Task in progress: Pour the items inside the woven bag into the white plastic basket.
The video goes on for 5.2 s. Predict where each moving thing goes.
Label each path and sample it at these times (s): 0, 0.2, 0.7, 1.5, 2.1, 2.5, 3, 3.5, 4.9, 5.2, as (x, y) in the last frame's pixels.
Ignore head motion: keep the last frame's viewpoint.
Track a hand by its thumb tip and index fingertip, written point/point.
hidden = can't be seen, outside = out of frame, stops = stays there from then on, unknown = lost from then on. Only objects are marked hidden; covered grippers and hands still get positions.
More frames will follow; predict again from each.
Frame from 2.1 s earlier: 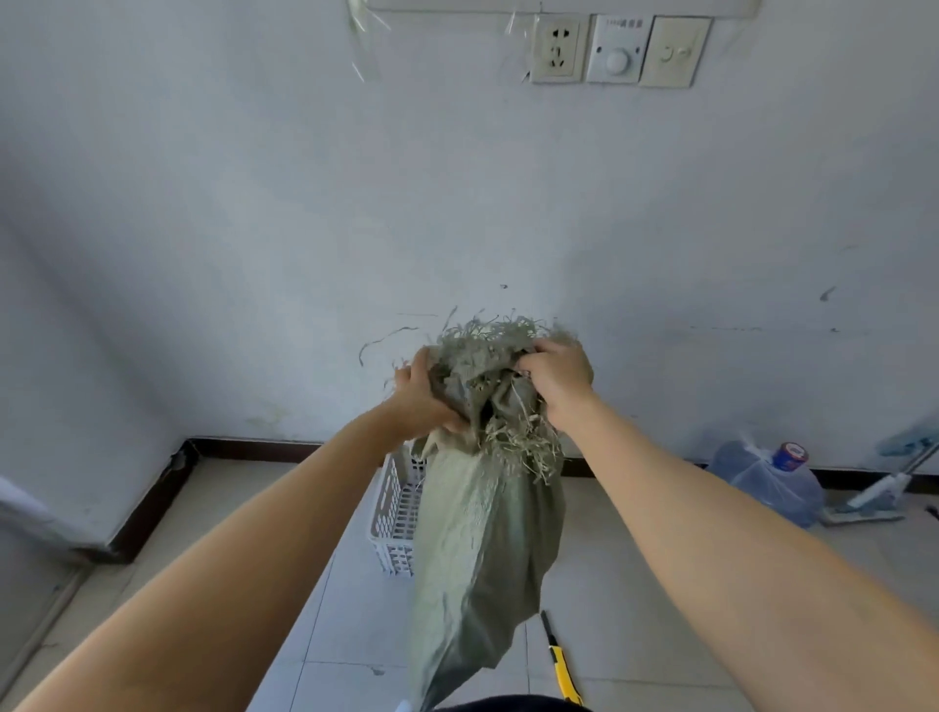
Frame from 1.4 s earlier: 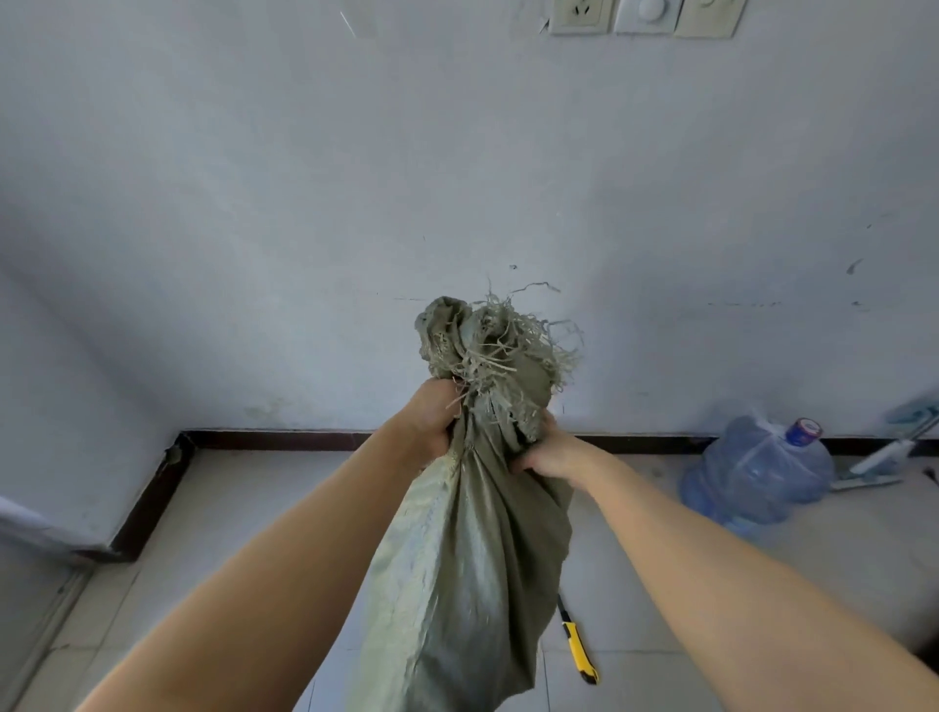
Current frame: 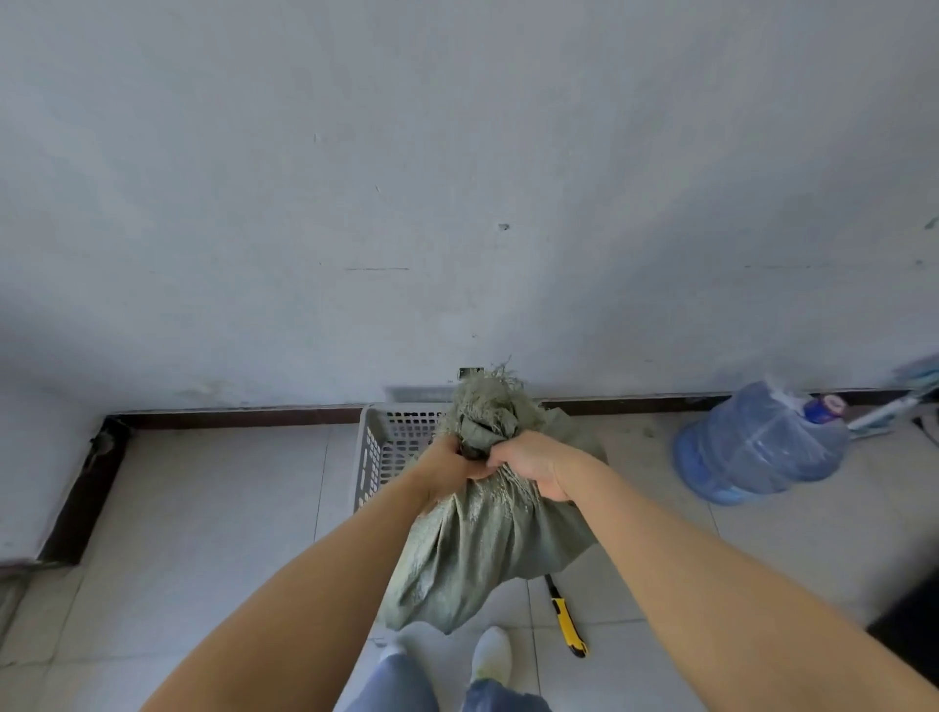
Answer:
green woven bag: (487, 521) (485, 516) (464, 457) (461, 504) (464, 487) (463, 482) (461, 477) (459, 477) (463, 515) (443, 504)
left hand: (493, 476)/(493, 457) (486, 433)/(493, 416) (465, 384)/(487, 385) (425, 406)/(424, 408) (442, 415)/(436, 412) (433, 448)/(436, 431) (435, 467)/(410, 434) (415, 492)/(416, 475) (445, 475)/(432, 456) (404, 488)/(402, 475)
right hand: (490, 466)/(484, 467) (493, 445)/(486, 428) (541, 465)/(556, 457) (525, 455)/(526, 464) (487, 455)/(501, 431) (521, 448)/(531, 437) (506, 477)/(548, 467) (518, 485)/(525, 499) (535, 454)/(538, 453) (512, 447)/(514, 444)

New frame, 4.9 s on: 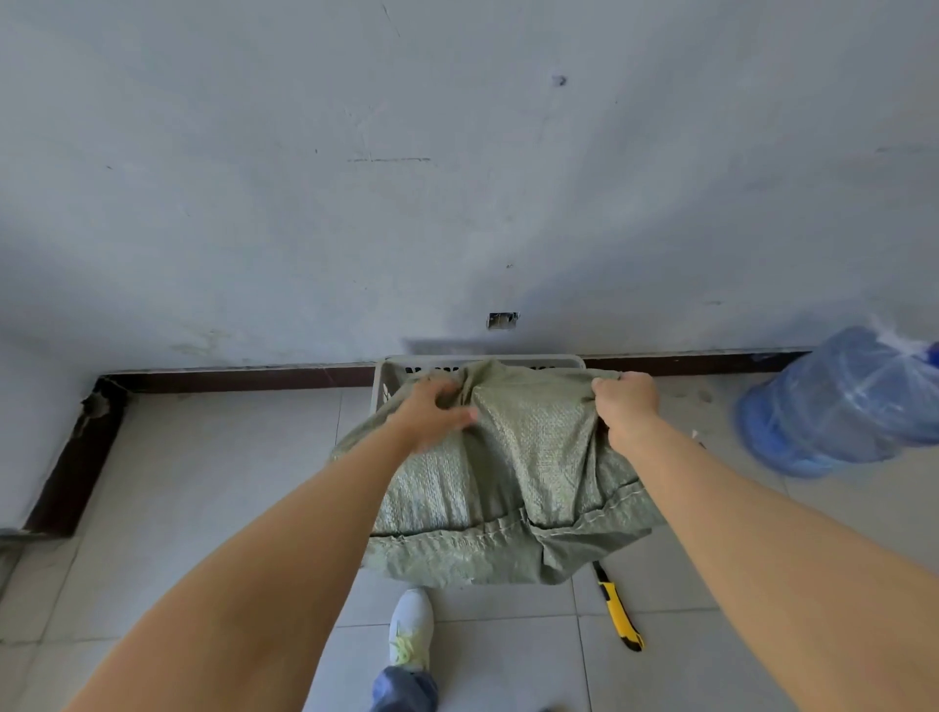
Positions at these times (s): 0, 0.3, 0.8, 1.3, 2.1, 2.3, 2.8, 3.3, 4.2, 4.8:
green woven bag: (506, 470) (479, 458) (471, 443) (474, 406) (486, 349) (467, 322) (484, 290) (488, 231) outside (484, 11)
left hand: (482, 418)/(463, 397) (427, 439)/(425, 425) (408, 407)/(421, 413) (410, 412)/(416, 362) (325, 272)/(345, 278) (288, 240)/(298, 239) (371, 99)/(402, 97) outside unknown
right hand: (600, 391)/(609, 387) (569, 385)/(574, 376) (495, 445)/(525, 395) (573, 333)/(556, 331) (704, 117)/(679, 131) (722, 88)/(700, 78) outside outside unknown

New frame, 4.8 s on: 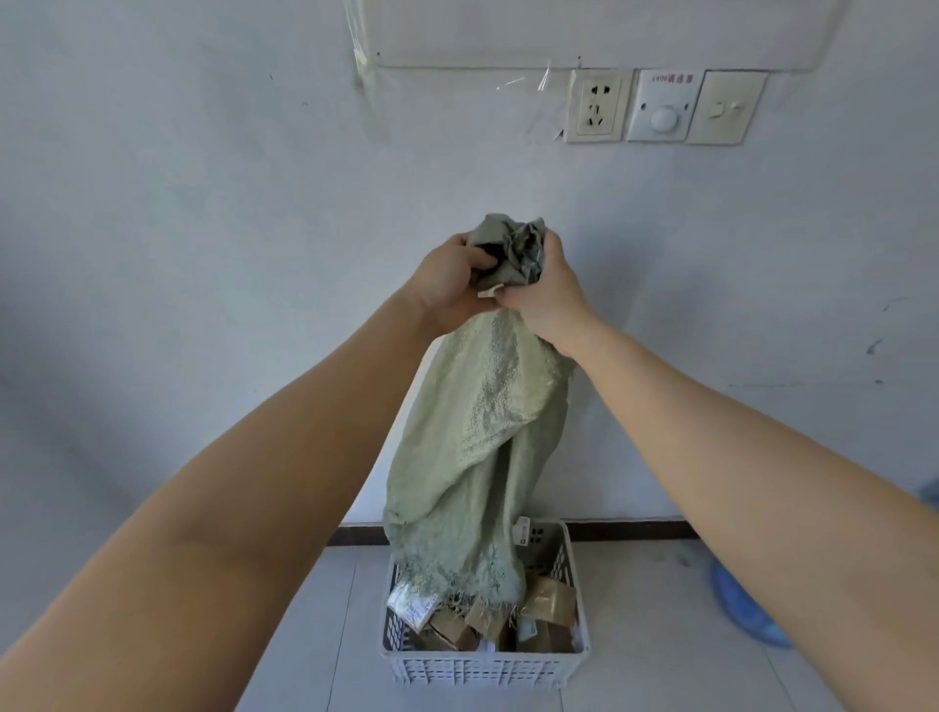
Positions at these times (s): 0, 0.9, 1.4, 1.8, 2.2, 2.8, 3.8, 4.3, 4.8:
green woven bag: (481, 418) (492, 449) (506, 435) (502, 450) (521, 414) (510, 411) (518, 441) (550, 419) (515, 452)
left hand: (489, 271)/(501, 244) (490, 309)/(497, 289) (537, 319)/(505, 285) (538, 358)/(525, 312) (538, 314)/(519, 280) (527, 377)/(487, 314) (572, 350)/(556, 289) (574, 407)/(538, 343) (561, 404)/(512, 309)
right hand: (498, 288)/(526, 235) (545, 270)/(534, 268) (560, 292)/(553, 300) (551, 317)/(532, 331) (555, 259)/(570, 239) (548, 282)/(549, 276) (541, 292)/(536, 314) (620, 380)/(569, 390) (570, 338)/(569, 358)

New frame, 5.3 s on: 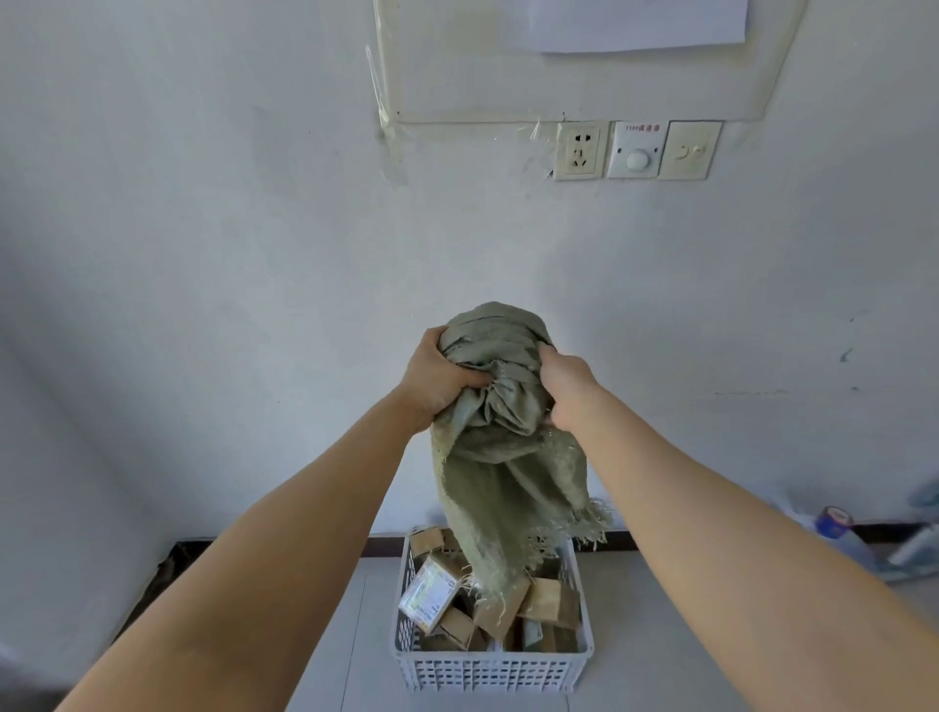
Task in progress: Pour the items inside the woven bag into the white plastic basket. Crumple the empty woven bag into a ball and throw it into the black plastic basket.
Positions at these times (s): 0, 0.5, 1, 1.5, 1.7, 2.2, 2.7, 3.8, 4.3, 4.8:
green woven bag: (502, 418) (475, 412) (430, 410) (398, 379) (369, 402) outside hidden hidden hidden hidden
left hand: (495, 379)/(458, 334) (509, 410)/(469, 327) (425, 404)/(423, 350) (416, 383)/(373, 333) (378, 390)/(300, 358) outside unknown
right hand: (535, 343)/(533, 361) (513, 363)/(519, 371) (484, 360)/(481, 373) (416, 347)/(403, 343) (358, 376)/(341, 390) outside unknown

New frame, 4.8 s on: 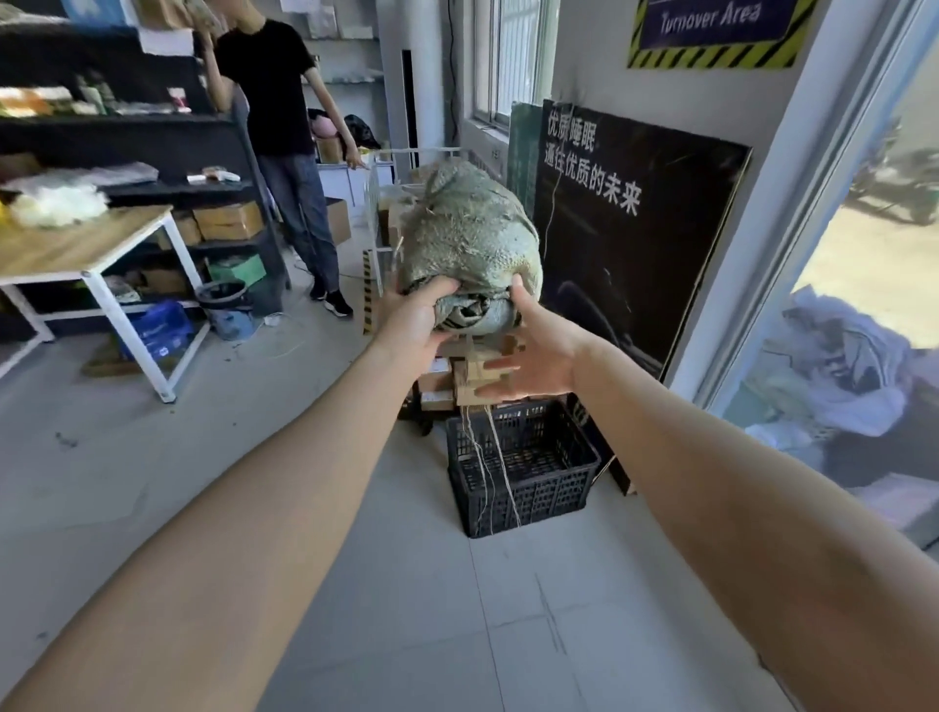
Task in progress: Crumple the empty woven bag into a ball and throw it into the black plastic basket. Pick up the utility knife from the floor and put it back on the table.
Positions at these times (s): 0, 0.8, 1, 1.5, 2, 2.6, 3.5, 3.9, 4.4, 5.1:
green woven bag: (469, 247) (526, 141) (531, 121) (541, 176) (522, 344) (480, 463) (467, 335) (467, 335) hidden hidden
left hand: (459, 286)/(439, 265) (523, 170)/(522, 162) (534, 150)/(536, 147) (555, 214)/(560, 207) (521, 354)/(530, 355) (489, 455)/(496, 457) (550, 294)/(558, 297) (583, 189)/(595, 194) (487, 307)/(490, 326) unknown
right hand: (505, 276)/(479, 328) (551, 158)/(544, 156) (560, 139)/(557, 138) (575, 225)/(578, 225) (528, 375)/(552, 373) (493, 467)/(493, 470) (558, 307)/(566, 317) (602, 210)/(615, 215) (447, 368)/(454, 386) unknown

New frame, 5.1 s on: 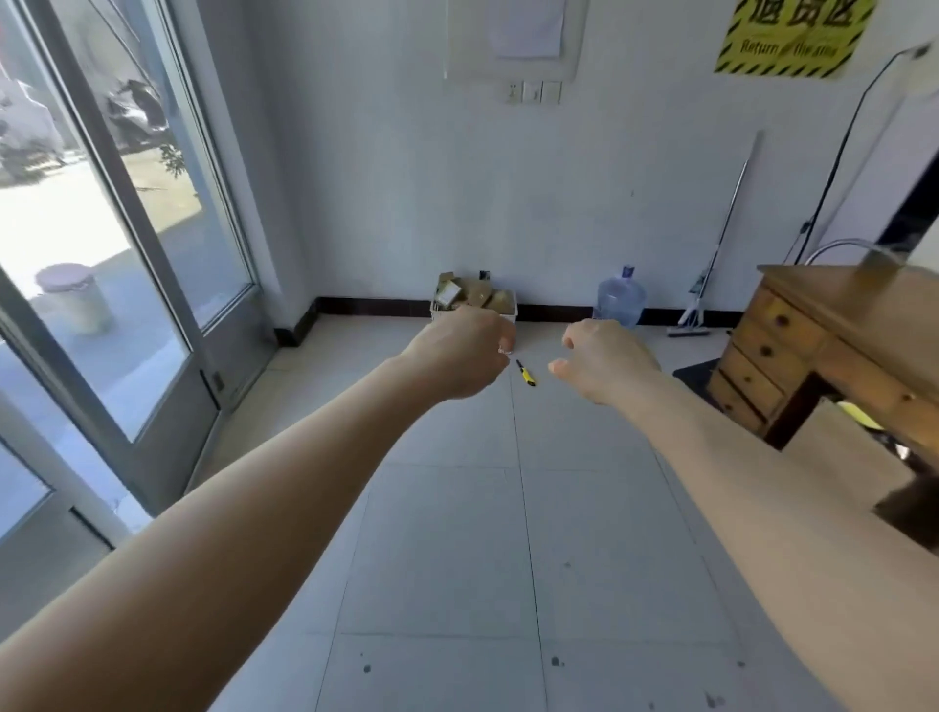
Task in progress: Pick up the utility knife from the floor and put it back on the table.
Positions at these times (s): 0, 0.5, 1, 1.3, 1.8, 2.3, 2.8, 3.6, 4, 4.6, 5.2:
yellow and black utility knife: (525, 374) (525, 374) (525, 374) (525, 374) (525, 374) (525, 374) (525, 374) (523, 372) (529, 364) (570, 241) (669, 160)
left hand: (502, 349)/(511, 346) (531, 229)/(538, 233) (536, 204)/(538, 210) (530, 200)/(533, 205) (531, 207)/(534, 213) (521, 271)/(524, 274) (513, 337)/(515, 339) (513, 347)/(515, 348) (517, 342)/(520, 344) (558, 235)/(564, 237) (648, 157)/(654, 160)
right hand: (563, 357)/(569, 347) (565, 247)/(576, 248) (560, 217)/(566, 219) (547, 213)/(552, 214) (546, 222)/(551, 221) (534, 283)/(536, 285) (526, 349)/(528, 352) (526, 377)/(528, 375) (528, 366)/(531, 367) (569, 245)/(574, 245) (663, 167)/(672, 166)

